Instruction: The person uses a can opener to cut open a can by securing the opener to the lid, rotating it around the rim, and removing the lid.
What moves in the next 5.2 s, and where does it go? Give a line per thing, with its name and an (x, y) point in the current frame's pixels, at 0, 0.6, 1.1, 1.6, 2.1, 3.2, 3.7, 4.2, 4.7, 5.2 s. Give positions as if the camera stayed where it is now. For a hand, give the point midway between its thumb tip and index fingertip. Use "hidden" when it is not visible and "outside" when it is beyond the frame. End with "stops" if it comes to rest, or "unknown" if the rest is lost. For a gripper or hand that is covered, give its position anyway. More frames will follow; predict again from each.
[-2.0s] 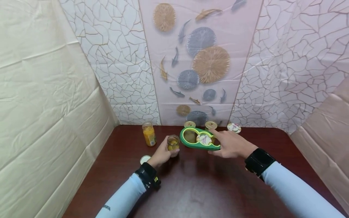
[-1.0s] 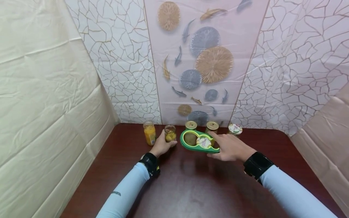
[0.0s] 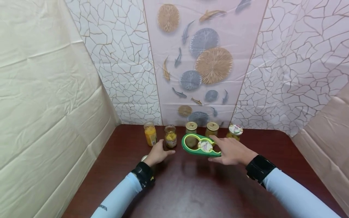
green and yellow jar opener: (201, 145) (203, 141) (195, 143) (192, 145) (192, 144) (203, 133) (212, 131) stops
white jar lid with printed top: (206, 147) (207, 142) (199, 145) (197, 146) (197, 146) (188, 152) (170, 163) (170, 162) (169, 159) (168, 159)
left hand: (173, 145) (183, 152) (193, 144) (199, 140) (198, 139) (195, 151) (176, 162) (175, 162) (175, 159) (175, 159)
right hand: (211, 148) (212, 142) (204, 145) (200, 148) (200, 147) (210, 136) (220, 135) stops

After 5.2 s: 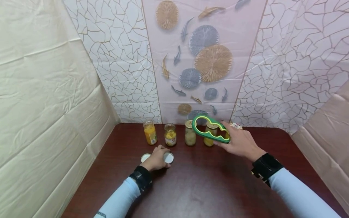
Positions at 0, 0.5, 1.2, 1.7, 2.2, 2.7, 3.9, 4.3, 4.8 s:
green and yellow jar opener: (210, 129) (214, 128) (216, 129) (214, 130) (214, 130) (215, 129) (197, 140) (195, 140) (194, 141)
glass jar of pale fruit: (190, 135) (190, 135) (190, 135) (190, 135) (191, 134) (189, 139) (194, 152) stops
gold jar lid: (190, 124) (190, 124) (190, 124) (190, 124) (191, 124) (190, 130) (200, 141) stops
left hand: (175, 157) (173, 150) (185, 143) (193, 131) (197, 132) (196, 135) (203, 147) (204, 149) (204, 150)
right hand: (219, 134) (222, 132) (223, 132) (222, 132) (222, 133) (224, 132) (206, 142) (205, 142) (204, 147)

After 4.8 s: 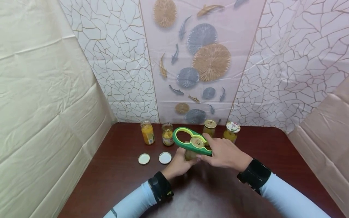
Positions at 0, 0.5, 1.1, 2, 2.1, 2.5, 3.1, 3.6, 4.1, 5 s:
green and yellow jar opener: (192, 141) (190, 143) (190, 150) (194, 147) (196, 145) (206, 136) (210, 137) (209, 138) stops
glass jar of pale fruit: (191, 154) (191, 156) (192, 163) (193, 163) (193, 163) (190, 159) (189, 158) (190, 149) (191, 143) (189, 132)
gold jar lid: (197, 143) (195, 144) (195, 151) (199, 148) (200, 146) (210, 137) (215, 138) (214, 139) stops
left hand: (202, 150) (202, 150) (202, 166) (204, 160) (203, 160) (198, 157) (194, 152) (198, 147) (198, 140) (196, 132)
right hand: (203, 147) (203, 149) (202, 154) (204, 151) (205, 150) (214, 142) (219, 142) (218, 143) (218, 144) (216, 146)

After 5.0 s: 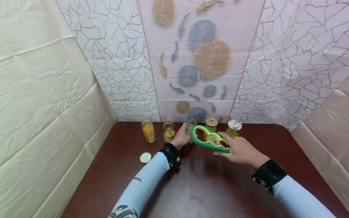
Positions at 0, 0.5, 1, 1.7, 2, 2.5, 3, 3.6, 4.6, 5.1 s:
green and yellow jar opener: (209, 139) (208, 139) (209, 139) (201, 145) (201, 146) (206, 143) (214, 137) (219, 133) stops
gold jar lid: (214, 140) (212, 140) (213, 141) (206, 146) (205, 147) (201, 155) (190, 148) (191, 157) stops
left hand: (198, 130) (195, 131) (191, 150) (206, 138) (208, 140) (205, 144) (198, 141) (199, 158) stops
right hand: (217, 145) (216, 145) (216, 145) (210, 149) (209, 150) (213, 147) (222, 142) (226, 137) stops

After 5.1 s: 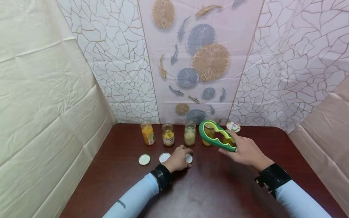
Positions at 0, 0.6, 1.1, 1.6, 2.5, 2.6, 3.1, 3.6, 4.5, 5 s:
green and yellow jar opener: (218, 136) (224, 134) (229, 134) (230, 134) (230, 134) (232, 133) (233, 131) (223, 135) (204, 147) (202, 149)
tall glass jar of yellow fruit: (208, 136) (208, 136) (208, 136) (208, 136) (210, 134) (212, 136) (206, 149) (202, 155) (202, 159) (202, 161)
gold jar lid: (210, 125) (210, 125) (210, 125) (210, 125) (210, 124) (211, 125) (206, 138) (205, 145) (209, 148) (207, 150)
left hand: (196, 159) (190, 160) (191, 159) (208, 139) (216, 132) (217, 134) (212, 145) (209, 152) (211, 155) (215, 156)
right hand: (224, 141) (232, 137) (237, 138) (237, 137) (238, 138) (239, 137) (240, 136) (229, 140) (215, 149) (216, 152)

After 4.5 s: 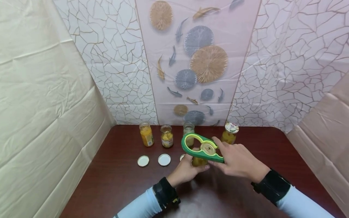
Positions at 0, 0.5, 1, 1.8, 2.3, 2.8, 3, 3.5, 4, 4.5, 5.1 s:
green and yellow jar opener: (202, 148) (201, 150) (200, 155) (218, 138) (229, 134) (230, 135) (230, 137) (227, 139) (223, 138) (219, 137) (222, 137)
tall glass jar of yellow fruit: (200, 160) (200, 161) (201, 169) (197, 161) (196, 158) (205, 149) (207, 146) (208, 140) (207, 137) (209, 135) (207, 138)
gold jar lid: (208, 149) (205, 151) (206, 155) (221, 140) (233, 136) (234, 138) (233, 139) (230, 141) (227, 140) (222, 140) (226, 139)
left hand: (210, 156) (213, 157) (214, 164) (206, 159) (203, 153) (212, 147) (214, 145) (214, 139) (213, 137) (218, 140) (206, 157)
right hand: (213, 150) (215, 153) (216, 156) (229, 143) (238, 140) (240, 141) (239, 143) (237, 144) (232, 144) stops

